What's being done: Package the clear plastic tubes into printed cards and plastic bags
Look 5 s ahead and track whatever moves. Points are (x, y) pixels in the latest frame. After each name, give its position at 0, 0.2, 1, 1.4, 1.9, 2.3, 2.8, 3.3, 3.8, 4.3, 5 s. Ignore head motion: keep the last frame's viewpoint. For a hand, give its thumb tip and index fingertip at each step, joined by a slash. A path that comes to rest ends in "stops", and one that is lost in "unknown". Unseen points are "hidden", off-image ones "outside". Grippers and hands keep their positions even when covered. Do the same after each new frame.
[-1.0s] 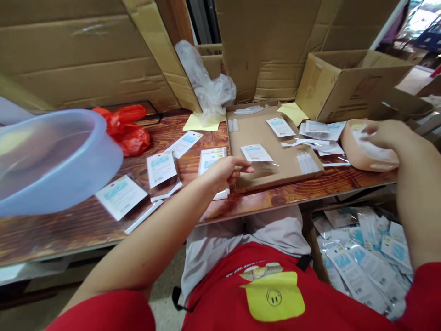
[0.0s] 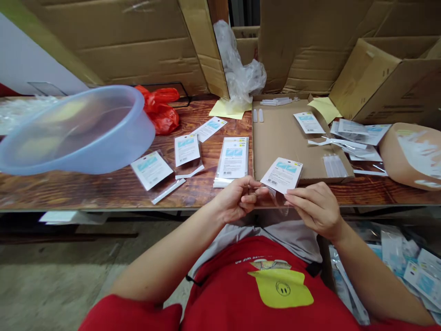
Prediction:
bagged printed card with tubes: (281, 177) (283, 177) (289, 183) (290, 186) (290, 184) (290, 184) (312, 185) (315, 245) (322, 222) (401, 300) hidden
bagged printed card with tubes: (309, 124) (309, 124) (309, 124) (309, 124) (309, 124) (309, 124) (309, 124) (309, 124) (309, 124) (309, 124) (301, 148)
left hand: (259, 186)/(262, 186) (260, 189)/(257, 193) (271, 207)/(280, 208) (283, 212)/(279, 217) (284, 204)/(276, 211) (286, 204)/(272, 212) (307, 207)/(293, 172) (328, 239)/(322, 219) (332, 225)/(322, 218) (304, 140)/(308, 133) (293, 165)/(286, 157)
right hand: (292, 204)/(283, 201) (302, 197)/(295, 195) (309, 204)/(309, 205) (309, 210)/(312, 212) (304, 204)/(309, 211) (305, 202)/(313, 210) (323, 201)/(316, 184) (353, 222)/(325, 223) (341, 215)/(335, 206) (419, 274)/(436, 289) (290, 162)/(291, 163)

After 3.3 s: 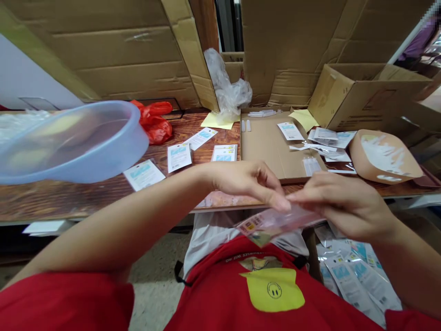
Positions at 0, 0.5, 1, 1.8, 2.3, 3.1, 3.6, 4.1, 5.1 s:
bagged printed card with tubes: (279, 222) (293, 209) (379, 286) hidden hidden hidden hidden hidden hidden
bagged printed card with tubes: (291, 132) (291, 132) (291, 132) (284, 153) (282, 153) (275, 155) (276, 154) (286, 174) (294, 185)
left hand: (288, 215)/(285, 202) (301, 211)/(293, 206) (284, 146)/(288, 140) (276, 167)/(269, 160) (272, 165)/(269, 163) (252, 164)/(259, 153) (265, 154)/(266, 156) (267, 178)/(270, 178) (263, 204)/(249, 212)
right hand: (305, 201)/(285, 203) (306, 201)/(302, 196) (390, 259)/(405, 271) (273, 165)/(274, 166) (274, 172)/(275, 172) (345, 148)/(342, 146) (286, 158)/(284, 159) (296, 177)/(294, 175) (303, 201)/(308, 204)

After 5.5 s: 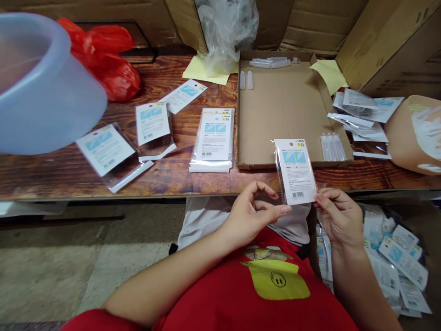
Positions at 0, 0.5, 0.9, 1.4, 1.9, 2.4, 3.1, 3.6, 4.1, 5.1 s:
bagged printed card with tubes: (295, 171) (294, 174) (296, 174) (293, 173) (289, 176) (280, 176) (268, 171) (279, 177) (287, 254) (435, 300)
left hand: (291, 209)/(269, 198) (290, 220)/(271, 197) (285, 215)/(284, 210) (264, 212)/(277, 208) (275, 210)/(272, 213) (270, 203)/(264, 209) (268, 200)/(250, 209) (288, 212)/(267, 185) (301, 259)/(279, 222) unknown
right hand: (316, 197)/(320, 199) (314, 199)/(319, 203) (315, 204)/(322, 203) (306, 206)/(313, 205) (310, 205)/(315, 206) (300, 200)/(305, 204) (294, 189)/(300, 194) (298, 194)/(282, 180) (316, 208)/(298, 205) (423, 256)/(410, 252)

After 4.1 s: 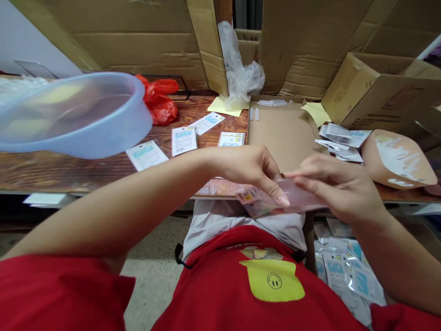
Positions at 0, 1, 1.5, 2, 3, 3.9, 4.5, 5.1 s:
bagged printed card with tubes: (279, 198) (401, 277) (375, 237) (375, 237) hidden hidden hidden hidden
bagged printed card with tubes: (338, 131) (338, 131) (338, 131) (324, 119) (265, 164) (266, 161) (267, 163) (265, 170)
left hand: (288, 208)/(277, 199) (328, 258)/(313, 261) unknown
right hand: (294, 179)/(286, 179) (398, 250)/(389, 248) (345, 137)/(344, 133) (332, 128)/(330, 133) (264, 195)/(265, 193) (367, 153)/(381, 155) (298, 171)/(294, 168) (283, 188)/(279, 187)

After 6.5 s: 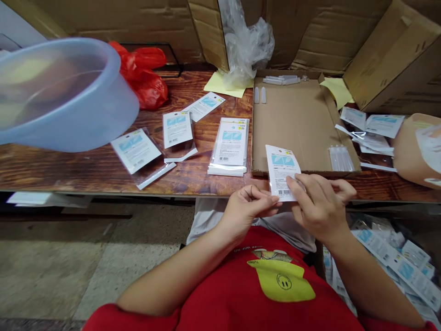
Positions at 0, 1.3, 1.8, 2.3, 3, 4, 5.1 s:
bagged printed card with tubes: (284, 173) (316, 223) hidden hidden hidden hidden hidden
bagged printed card with tubes: (178, 131) (178, 131) (178, 131) (178, 132) (220, 166) (294, 158) (298, 160)
left hand: (283, 199)/(263, 203) (315, 220)/(313, 209) (320, 217)/(305, 205) (162, 152)/(174, 142) (175, 144)/(182, 150) (281, 175)/(270, 182) (284, 171)/(266, 164)
right hand: (295, 197)/(287, 182) (352, 235)/(344, 192) unknown

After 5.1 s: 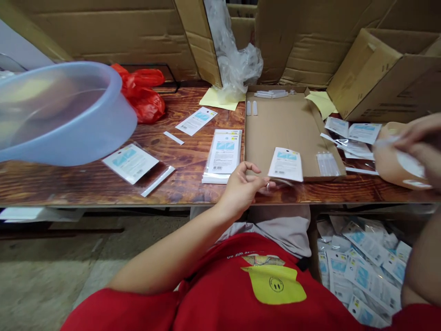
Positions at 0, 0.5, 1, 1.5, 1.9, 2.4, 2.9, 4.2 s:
bagged printed card with tubes: (286, 166) (289, 164) (300, 166) (295, 301) outside hidden (266, 330) (276, 172)
left hand: (272, 177)/(256, 171) (255, 181)/(255, 176) (279, 167)/(283, 167) (280, 228)/(275, 221) (267, 251)/(256, 250) (269, 237)/(255, 235) (264, 221)/(253, 223) (263, 189)/(270, 184)

